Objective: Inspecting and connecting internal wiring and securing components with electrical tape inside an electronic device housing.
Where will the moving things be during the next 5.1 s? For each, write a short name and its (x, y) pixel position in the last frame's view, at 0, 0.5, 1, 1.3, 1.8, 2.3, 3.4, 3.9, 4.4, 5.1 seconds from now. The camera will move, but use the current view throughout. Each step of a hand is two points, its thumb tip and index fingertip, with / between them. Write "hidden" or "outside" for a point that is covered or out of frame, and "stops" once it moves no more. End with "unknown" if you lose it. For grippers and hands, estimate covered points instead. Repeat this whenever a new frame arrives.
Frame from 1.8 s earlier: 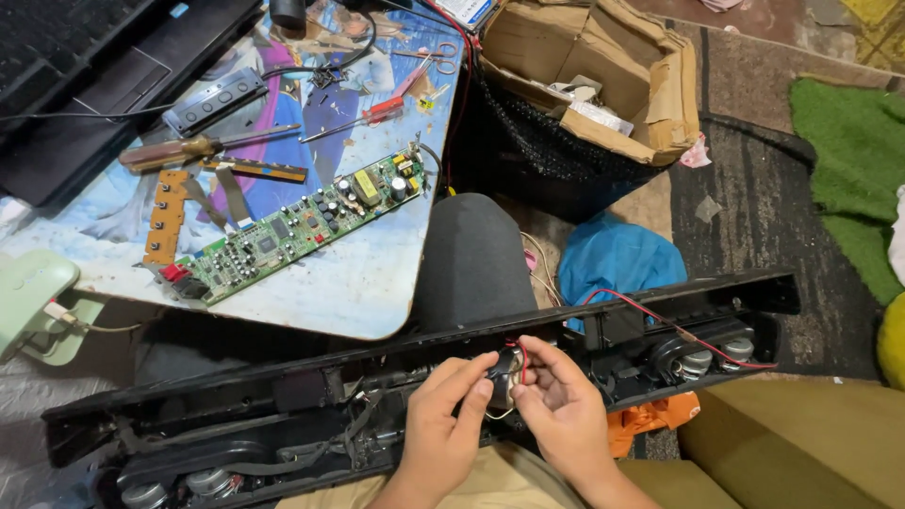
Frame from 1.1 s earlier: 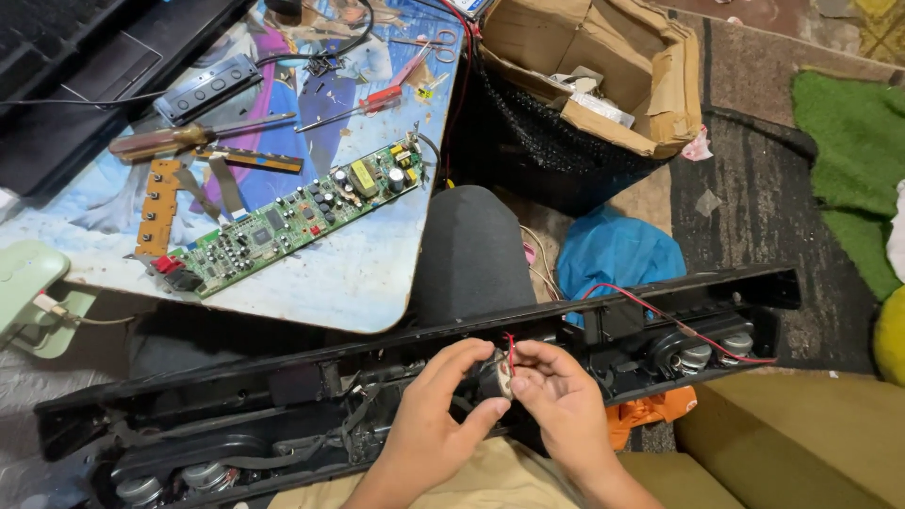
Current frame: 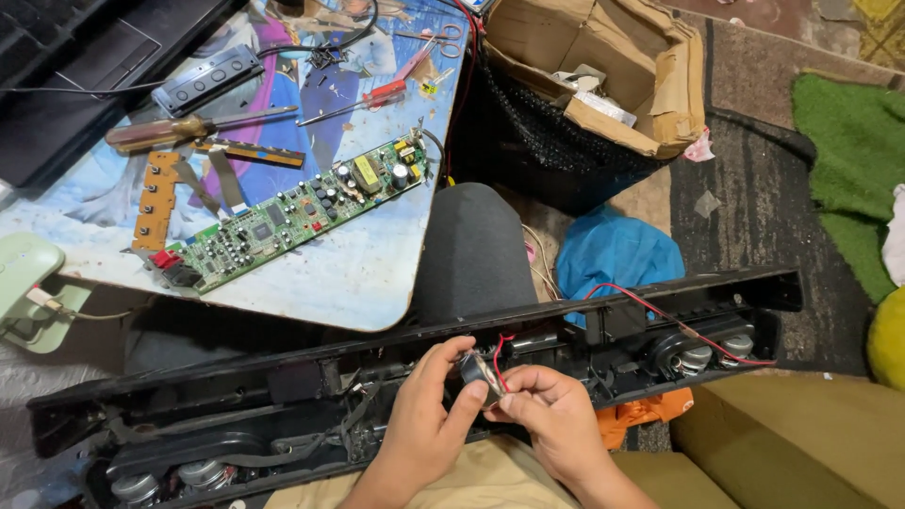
black electrical tape roll: (479, 378) (492, 397) (503, 416) (523, 392) (512, 362) (507, 362) (490, 373) (495, 401) (505, 408) (526, 374)
short red and black wire: (498, 363) (511, 362) (527, 373) (532, 360) (500, 394) (505, 390) (512, 388) (511, 374) (514, 345) (512, 345)
left hand: (477, 380)/(472, 340) (494, 403)/(481, 344) (490, 406)/(502, 382) (502, 401)/(502, 390) (495, 395)/(494, 402) (490, 391)/(484, 376) (480, 386)/(477, 377) (469, 374)/(480, 376) (489, 386)/(491, 393) (501, 396)/(500, 400)
right hand: (502, 398)/(505, 395) (509, 395)/(525, 354) (523, 430)/(511, 416) (542, 419)/(526, 401) (510, 389)/(514, 381) (517, 388)/(516, 376) (511, 398)/(498, 380) (508, 384)/(511, 356) (515, 412)/(494, 418) (525, 366)/(549, 363)

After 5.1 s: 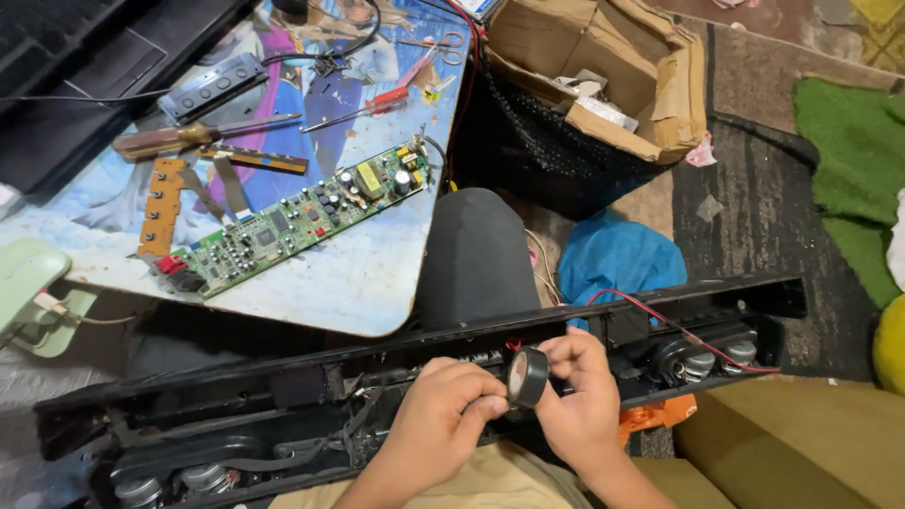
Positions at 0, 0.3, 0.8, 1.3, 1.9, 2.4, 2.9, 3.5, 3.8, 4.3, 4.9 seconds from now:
black electrical tape roll: (527, 378) (520, 363) (508, 362) (492, 370) (501, 394) (490, 381) (491, 390) (503, 399) (506, 413) (504, 422) (491, 405)
short red and black wire: (513, 349) (516, 349) (519, 348) (521, 348) (513, 349) (520, 359) (514, 368) (525, 355) stops
left hand: (502, 400)/(502, 404) (492, 388)/(496, 391) (499, 408)/(526, 358) (486, 411)/(513, 360) (511, 432)/(509, 354) (503, 408)/(500, 352) (486, 384)/(489, 350) (502, 412)/(498, 388) (502, 407)/(501, 390) (509, 428)/(522, 409) (488, 420)/(483, 388)
right hand: (527, 370)/(551, 367) (527, 397)/(515, 379) (518, 394)/(516, 389) (514, 394)/(516, 400) (519, 390)/(517, 391) (522, 398)/(529, 358) (521, 399)/(526, 362) (524, 396)/(519, 389) (507, 415)/(504, 380) (529, 387)/(518, 390) (542, 387)/(525, 400)

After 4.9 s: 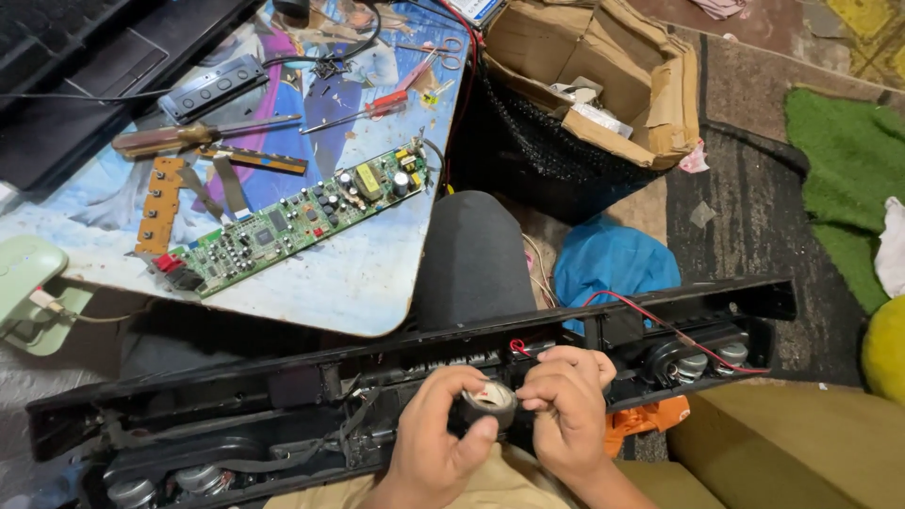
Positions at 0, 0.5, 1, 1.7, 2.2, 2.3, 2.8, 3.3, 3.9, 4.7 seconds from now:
black electrical tape roll: (489, 406) (483, 384) (487, 394) (487, 390) (483, 381) (483, 380) (485, 385) (511, 410) (516, 412) (503, 418)
short red and black wire: (520, 351) (511, 352) (512, 350) (511, 351) (508, 352) (507, 352) (509, 373) (513, 351) stops
left hand: (487, 420)/(481, 389) (494, 402)/(481, 350) (499, 407)/(483, 354) (494, 410)/(485, 361) (492, 398)/(481, 355) (488, 395)/(482, 354) (485, 395)/(487, 363) (535, 454)/(503, 368) (512, 425)/(508, 388) (510, 432)/(506, 388)
right hand: (539, 389)/(522, 402) (511, 387)/(509, 396) (512, 390)/(512, 405) (508, 396)/(506, 400) (506, 393)/(493, 376) (506, 389)/(499, 374) (505, 389)/(502, 367) (525, 379)/(510, 371) (526, 373)/(511, 380) (516, 379)/(507, 383)

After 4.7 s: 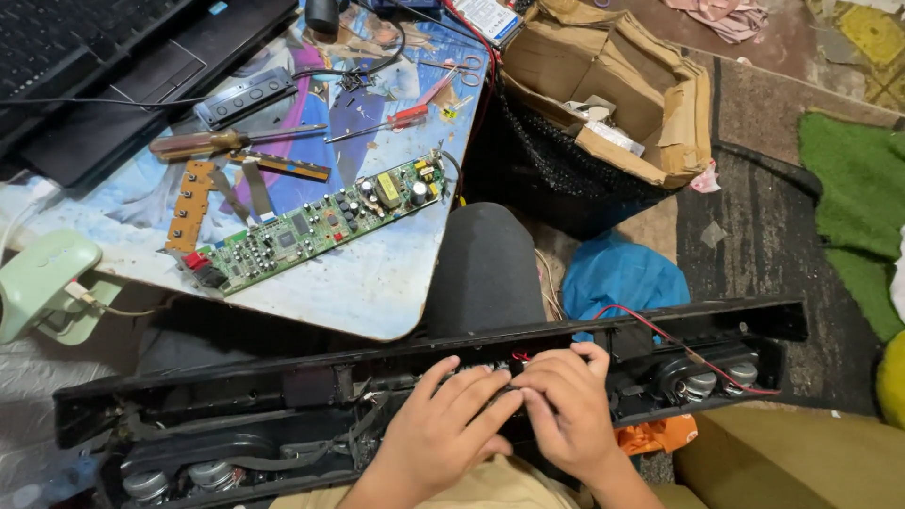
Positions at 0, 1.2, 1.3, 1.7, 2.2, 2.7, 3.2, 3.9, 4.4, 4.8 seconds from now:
black electrical tape roll: (512, 424) (491, 380) (490, 381) (486, 387) (494, 394) (497, 398) (506, 403) (515, 414) (495, 423) (485, 399)
left hand: (519, 438)/(516, 394) (474, 388)/(468, 348) (473, 397)/(474, 358) (497, 413)/(477, 383) (509, 422)/(490, 372) (506, 422)/(503, 366) (502, 425)/(512, 375) (500, 432)/(524, 366) (520, 450)/(502, 389) (495, 419)/(495, 364)
right hand: (526, 386)/(516, 389) (521, 393)/(521, 401) (520, 394)/(520, 403) (509, 408)/(509, 408) (513, 394)/(511, 401) (513, 392)/(513, 394) (520, 383)/(516, 389) (524, 385)/(519, 388) (518, 387)/(512, 396) (508, 395)/(504, 386)

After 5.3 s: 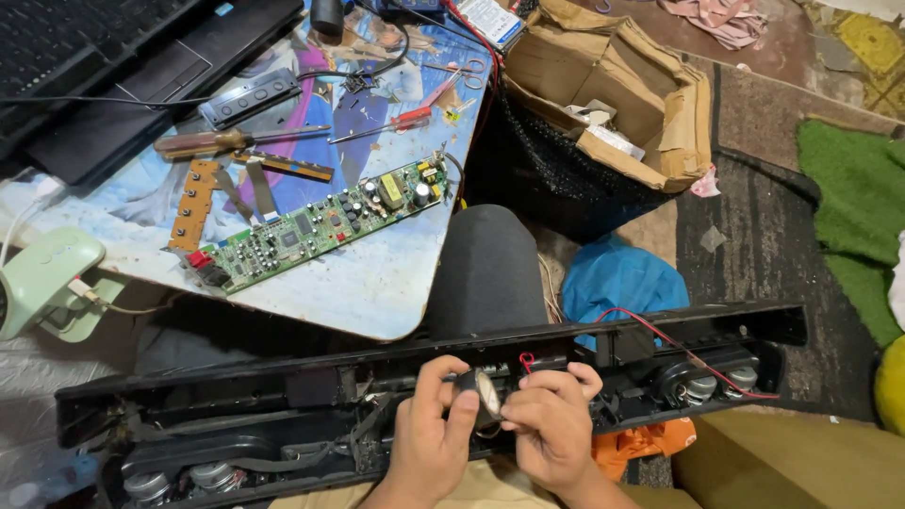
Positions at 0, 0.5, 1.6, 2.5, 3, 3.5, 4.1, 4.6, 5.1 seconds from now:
black electrical tape roll: (477, 397) (486, 398) (495, 401) (489, 391) (494, 396) (519, 408) (527, 405) (521, 394) (513, 381)
left hand: (470, 392)/(467, 373) (496, 415)/(482, 372) (497, 425)/(503, 364) (490, 395)/(493, 359) (495, 402)/(495, 366) (494, 395)/(502, 384) (495, 400)/(507, 392) (502, 405)/(505, 413) (508, 398)/(501, 410)
right hand: (517, 405)/(506, 424) (522, 397)/(512, 419) (512, 385)/(510, 394) (519, 400)/(511, 378) (517, 422)/(512, 404) (541, 418)/(520, 424) (531, 428)/(515, 415) (510, 423)/(507, 403) (517, 393)/(518, 381)

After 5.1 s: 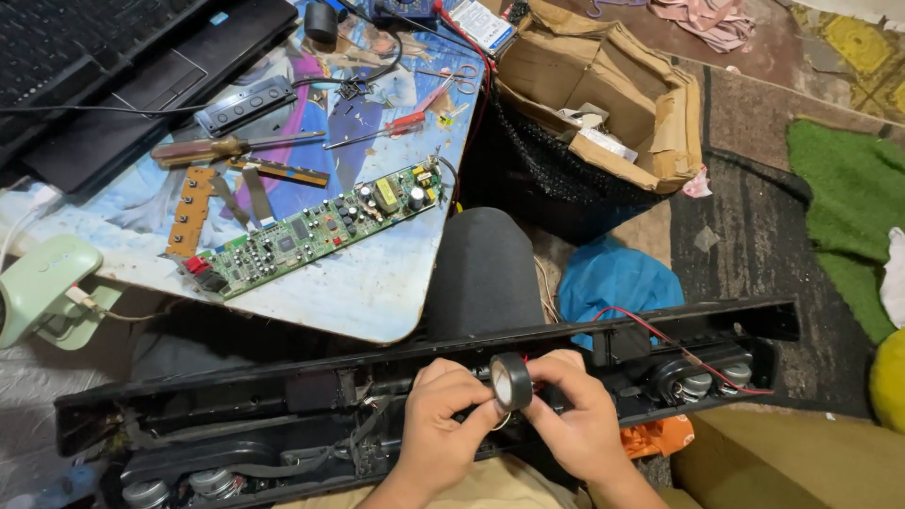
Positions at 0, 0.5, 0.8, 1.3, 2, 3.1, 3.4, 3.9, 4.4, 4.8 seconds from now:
black electrical tape roll: (511, 382) (511, 380) (512, 372) (503, 366) (507, 367) (511, 367) (507, 367) (507, 369) (515, 393) (518, 417)
short red and black wire: (526, 359) (524, 364) (523, 367) (521, 373) (517, 383) (517, 389) (518, 385) (511, 394) (524, 383) (524, 376)
left hand: (506, 398)/(500, 411) (507, 406)/(500, 418) (509, 407)/(503, 417) (491, 394)/(492, 399) (501, 403)/(499, 402) (493, 419)/(504, 401) (504, 421)/(495, 398) (500, 398)/(503, 396) (491, 398)/(495, 401) (490, 398)/(502, 390)
right hand: (515, 393)/(516, 382) (504, 407)/(499, 404) (510, 392)/(507, 388) (506, 397)/(512, 387) (514, 393)/(522, 402) (533, 389)/(505, 391) (521, 387)/(505, 392) (514, 394)/(516, 395) (506, 408)/(514, 401) (514, 433)/(523, 424)

